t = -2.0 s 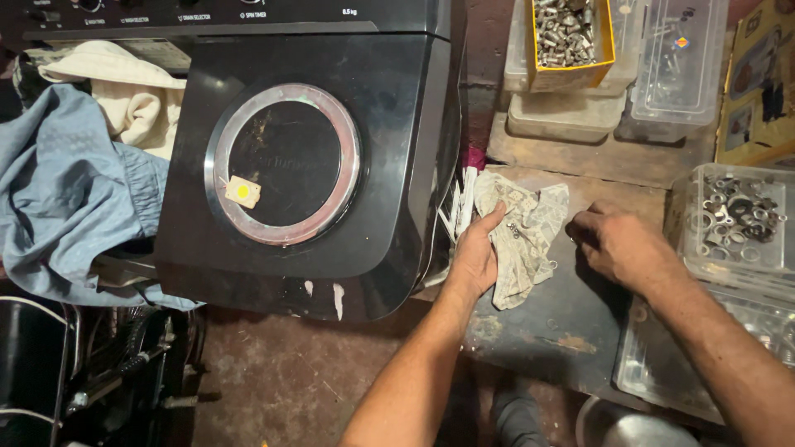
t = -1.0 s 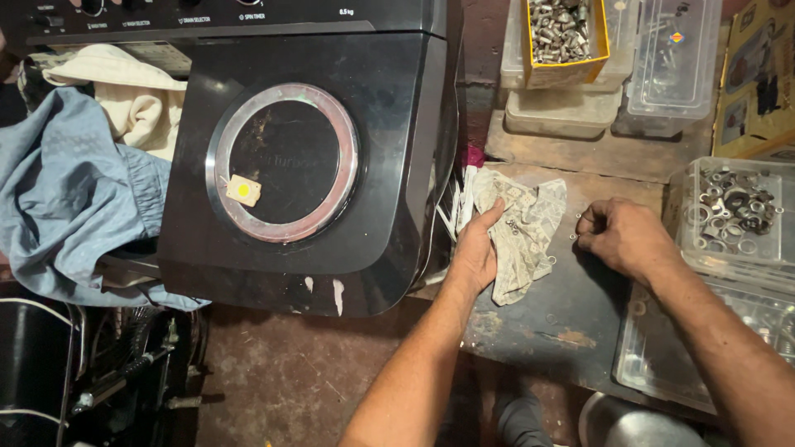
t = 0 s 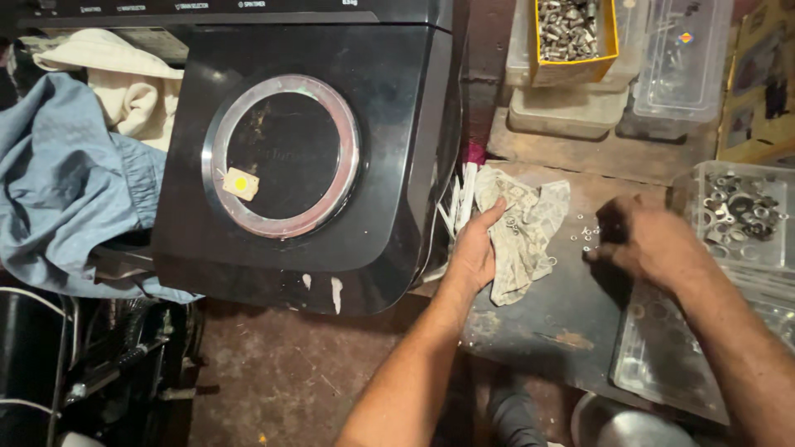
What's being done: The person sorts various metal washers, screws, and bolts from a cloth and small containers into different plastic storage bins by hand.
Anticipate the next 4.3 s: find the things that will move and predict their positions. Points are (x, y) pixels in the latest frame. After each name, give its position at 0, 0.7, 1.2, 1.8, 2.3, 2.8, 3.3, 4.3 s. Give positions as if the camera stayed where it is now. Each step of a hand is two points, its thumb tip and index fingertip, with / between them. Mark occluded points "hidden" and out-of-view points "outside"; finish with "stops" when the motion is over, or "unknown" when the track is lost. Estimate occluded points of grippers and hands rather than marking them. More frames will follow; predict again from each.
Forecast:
right hand: (594, 249)/(611, 202) (586, 245)/(588, 235) (580, 248)/(588, 233) (566, 225)/(570, 213) (603, 265)/(600, 205) (592, 242)/(594, 235) (592, 242)/(589, 229) (592, 233)/(599, 217)

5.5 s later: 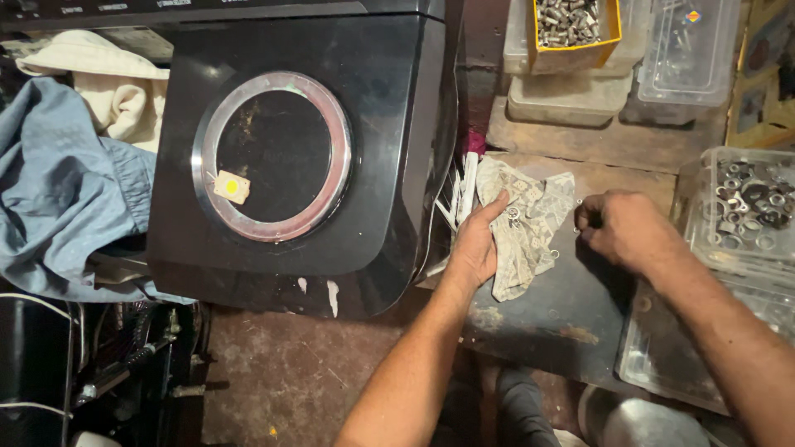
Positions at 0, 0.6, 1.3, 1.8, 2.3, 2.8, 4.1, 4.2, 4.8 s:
right hand: (589, 236)/(588, 228) (586, 240)/(592, 228) (600, 234)/(597, 213) (591, 243)/(596, 223) (585, 231)/(592, 221) (580, 226)/(580, 217) (570, 238)/(572, 232) (571, 221)/(573, 219) (580, 198)/(587, 194)

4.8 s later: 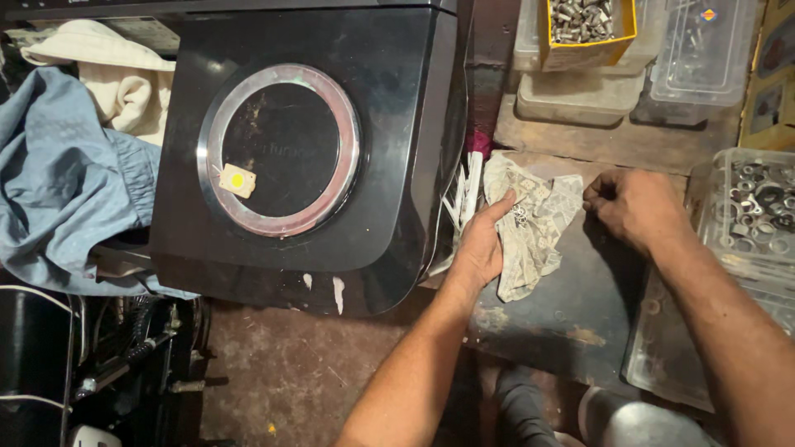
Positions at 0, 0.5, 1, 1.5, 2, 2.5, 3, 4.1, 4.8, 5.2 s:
stained off-white cloth rag: (530, 223) (532, 223) (533, 223) (534, 224) (524, 228) (561, 196) (603, 171) (629, 122) (670, 143) (672, 130)
bunch of small metal washers: (519, 214) (520, 213) (523, 213) (524, 214) (522, 215) (551, 197) (601, 181) hidden hidden hidden
left hand: (511, 193)/(529, 190) (513, 193)/(532, 191) (513, 194)/(531, 193) (513, 196)/(530, 192) (512, 194)/(535, 196) (536, 175)/(565, 161) (557, 145)/(582, 124) (627, 137)/(653, 139) (655, 156)/(676, 149) (644, 136)/(673, 143)
right hand: (590, 200)/(596, 195) (586, 198)/(586, 199) (603, 238)/(613, 232) (591, 246)/(606, 237) (559, 211)/(558, 202) (593, 213)/(594, 207) (651, 191)/(656, 179) (649, 181)/(630, 147) (673, 195)/(662, 153) (665, 211)/(667, 166)

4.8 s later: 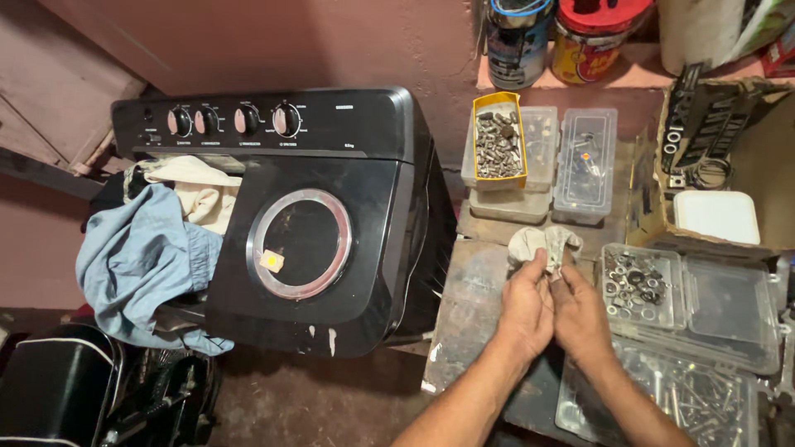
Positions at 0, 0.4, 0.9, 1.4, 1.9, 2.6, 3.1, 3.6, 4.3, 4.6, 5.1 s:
stained off-white cloth rag: (544, 246) (541, 238) (553, 276) (549, 269) (577, 246) (637, 256) (639, 256) (613, 276) (615, 277) (622, 279) (630, 285)
bunch of small metal washers: hidden hidden (553, 275) (558, 274) hidden hidden (658, 289) (675, 287) hidden hidden hidden
left hand: (535, 254)/(551, 250) (526, 241)/(547, 246) (520, 255)/(539, 246) (524, 252)/(544, 241) (608, 262)/(612, 253) (643, 283)/(645, 252) (656, 290)/(649, 264) (612, 263)/(609, 240) (592, 244)/(615, 245) (605, 246)/(626, 245) (577, 237)/(597, 239)
right hand: (547, 279)/(543, 252) (540, 290)/(543, 261) (587, 273)/(575, 267) (591, 271)/(592, 248) (643, 255)/(613, 241) (679, 265)/(660, 242) (682, 270)/(658, 251) (702, 263)/(667, 252) (657, 266)/(636, 254) (651, 265)/(645, 251) (690, 279)/(682, 267)

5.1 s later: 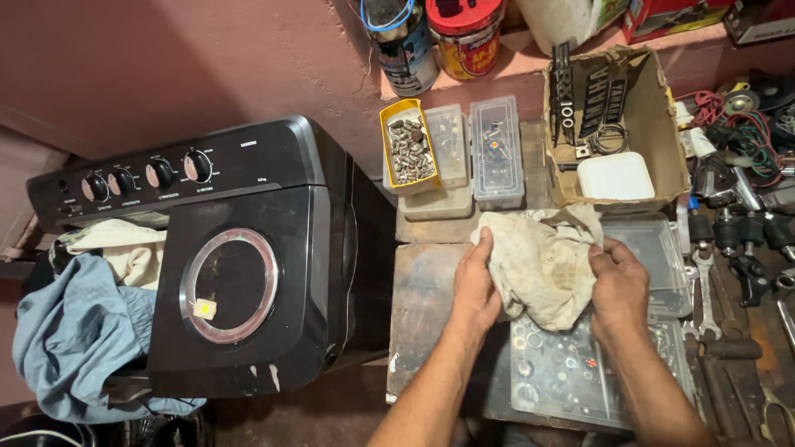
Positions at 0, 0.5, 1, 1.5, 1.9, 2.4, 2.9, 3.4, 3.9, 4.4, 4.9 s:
stained off-white cloth rag: (542, 266) (540, 261) (541, 261) (543, 269) (539, 262) (536, 257) (540, 272) (534, 268) (532, 268) (522, 257) (455, 251)
left hand: (484, 231)/(505, 228) (494, 234)/(495, 219) (525, 256)/(509, 227) (514, 257)/(508, 233) (513, 258)/(512, 236) (509, 260)/(491, 235) (496, 256)/(487, 232) (494, 255)/(484, 232) (488, 251)/(477, 227) (492, 226)/(508, 210) (423, 212)/(437, 206)
right hand: (592, 248)/(585, 239) (600, 250)/(595, 235) (583, 248)/(574, 235) (604, 254)/(621, 238) (539, 267)/(544, 254) (531, 265)/(536, 260) (576, 261)/(579, 253) (554, 269)/(556, 260) (577, 260)/(578, 259) (588, 253)/(584, 254) (562, 251)/(558, 239)

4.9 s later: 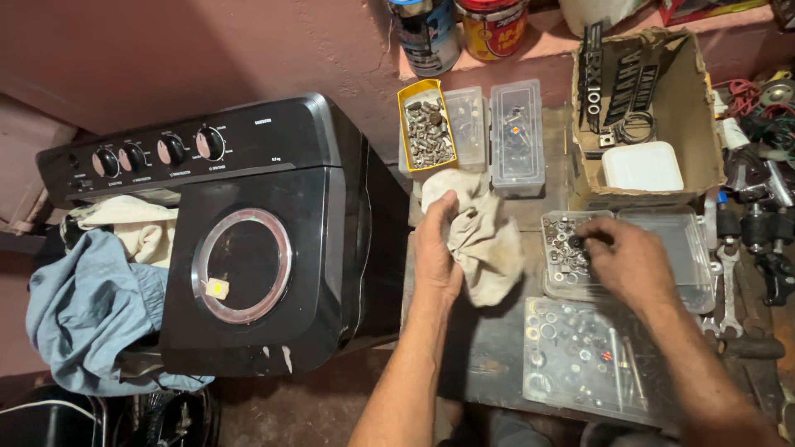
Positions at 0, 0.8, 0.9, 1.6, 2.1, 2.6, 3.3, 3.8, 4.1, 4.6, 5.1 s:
stained off-white cloth rag: (478, 238) (516, 244) (514, 244) (648, 266) (655, 277) (673, 290) (554, 242) (655, 256) (573, 267) (576, 256) (570, 273)
small clear plastic box of washers: (575, 253) (575, 253) (575, 253) (571, 253) (571, 255) (571, 262) (568, 264) (552, 260) (539, 291) (532, 270) (530, 286)
left hand: (447, 198)/(460, 192) (509, 242)/(506, 220) (508, 246)/(495, 229) (552, 256)/(530, 246) (548, 251)/(535, 221) (541, 242)/(536, 225) (547, 268)/(541, 250) (528, 256)/(527, 249) (522, 259)/(531, 243) (511, 229)/(499, 211) (513, 244)/(507, 246)
right hand: (586, 242)/(583, 230) (530, 261)/(529, 230) (526, 266)/(528, 237) (680, 264)/(711, 269) (692, 262)/(723, 248) (673, 268)/(670, 262) (552, 264)/(545, 232) (670, 233)/(669, 239) (561, 259)/(569, 211) (564, 240)/(562, 223) (561, 253)/(556, 246)

